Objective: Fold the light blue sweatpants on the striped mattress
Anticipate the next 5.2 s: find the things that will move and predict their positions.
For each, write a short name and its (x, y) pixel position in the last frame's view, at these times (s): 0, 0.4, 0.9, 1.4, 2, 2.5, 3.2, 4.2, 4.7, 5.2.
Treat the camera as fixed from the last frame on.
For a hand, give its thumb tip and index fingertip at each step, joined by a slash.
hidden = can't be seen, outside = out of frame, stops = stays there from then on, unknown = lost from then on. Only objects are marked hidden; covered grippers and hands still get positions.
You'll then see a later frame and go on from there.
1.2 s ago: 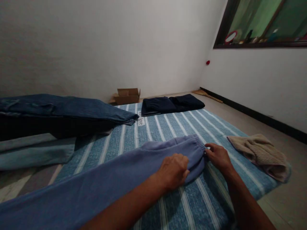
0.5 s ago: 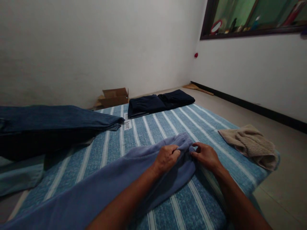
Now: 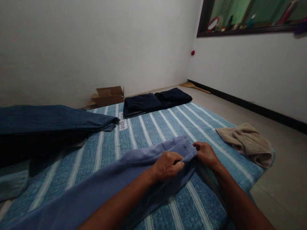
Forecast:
light blue sweatpants: (113, 185) (113, 185) (107, 192) (104, 203) (89, 223) (87, 224) (98, 217) (110, 220) (104, 215) (107, 214)
left hand: (181, 163)/(180, 169) (185, 172)/(185, 175) (189, 175)/(188, 175) (179, 188)/(178, 183) (143, 215)/(146, 218) (143, 225)/outside outside outside outside outside

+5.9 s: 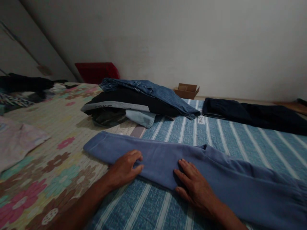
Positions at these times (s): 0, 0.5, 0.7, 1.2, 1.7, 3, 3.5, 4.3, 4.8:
light blue sweatpants: (189, 163) (191, 164) (191, 163) (189, 170) (190, 172) (187, 171) (180, 167) (177, 165) (179, 165)
left hand: (141, 166)/(144, 164) (176, 163)/(181, 159) (179, 166)/(184, 163) (185, 175)/(190, 169) (186, 177)/(192, 170) (190, 185)/(194, 166) (188, 183)/(193, 165) (205, 166)/(208, 160) (208, 169)/(211, 158)
right hand: (179, 189)/(174, 171) (184, 176)/(177, 170) (187, 172)/(180, 168) (186, 150)/(187, 148) (180, 153)/(186, 152) (194, 153)/(196, 152) (198, 154)/(201, 150) (203, 150)/(203, 149) (205, 147)/(202, 145)

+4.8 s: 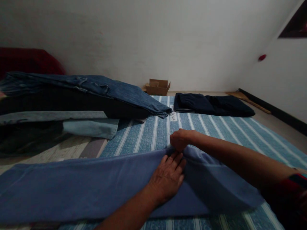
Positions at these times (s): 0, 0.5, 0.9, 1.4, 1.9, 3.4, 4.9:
light blue sweatpants: (153, 181) (151, 176) (161, 169) (162, 170) (160, 172) (166, 177) (159, 176)
left hand: (185, 175)/(187, 162) (182, 176)/(186, 159) (183, 165)/(186, 153) (188, 157)/(188, 146) (187, 159)/(187, 147) (210, 186)/(203, 164) (204, 181)/(201, 159)
right hand: (179, 150)/(177, 148) (177, 148)/(176, 147) (196, 145)/(191, 137) (217, 160)/(223, 147) (221, 162)/(225, 150) (222, 200)/(217, 183) (230, 210)/(216, 201)

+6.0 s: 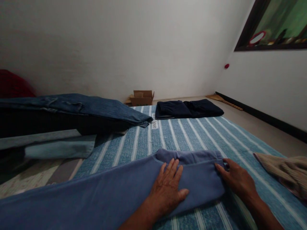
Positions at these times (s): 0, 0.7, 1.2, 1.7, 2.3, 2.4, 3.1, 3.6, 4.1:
light blue sweatpants: (139, 187) (139, 190) (139, 194) (148, 188) (150, 189) (150, 190) (153, 191) (155, 190) (144, 202)

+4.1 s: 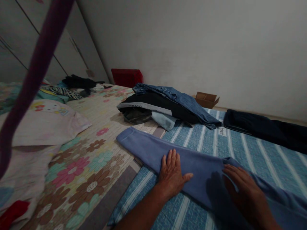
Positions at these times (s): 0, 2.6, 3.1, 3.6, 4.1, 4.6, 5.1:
light blue sweatpants: (209, 180) (211, 177) (246, 193) (244, 190) (243, 191) (241, 189) (243, 191)
left hand: (192, 174)/(179, 155) (143, 118)/(138, 116) (219, 170)/(228, 169) (215, 172)/(224, 173) (220, 187)/(224, 193) (217, 190)/(222, 187) (183, 176)/(191, 167)
right hand: (225, 181)/(221, 173) (163, 174)/(172, 150) unknown

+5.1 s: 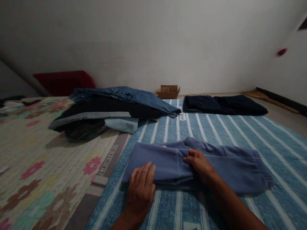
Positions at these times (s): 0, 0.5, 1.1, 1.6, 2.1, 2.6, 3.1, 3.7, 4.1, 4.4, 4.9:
left hand: (149, 179)/(155, 167) (133, 178)/(133, 162) (133, 179)/(133, 162) (127, 183)/(132, 161) (133, 173)/(149, 161) (130, 181)/(147, 162) (166, 164)/(162, 149) (166, 165)/(163, 148) (170, 173)/(165, 151) (171, 175)/(166, 152) (170, 177)/(166, 152)
right hand: (183, 161)/(180, 157) (183, 161)/(181, 157) (182, 147)/(178, 142) (192, 160)/(189, 155) (193, 160)/(190, 156) (195, 158)/(195, 146) (196, 158)/(196, 145) (197, 160)/(195, 148) (197, 161)/(194, 150) (196, 162)/(193, 156) (178, 186)/(179, 162)

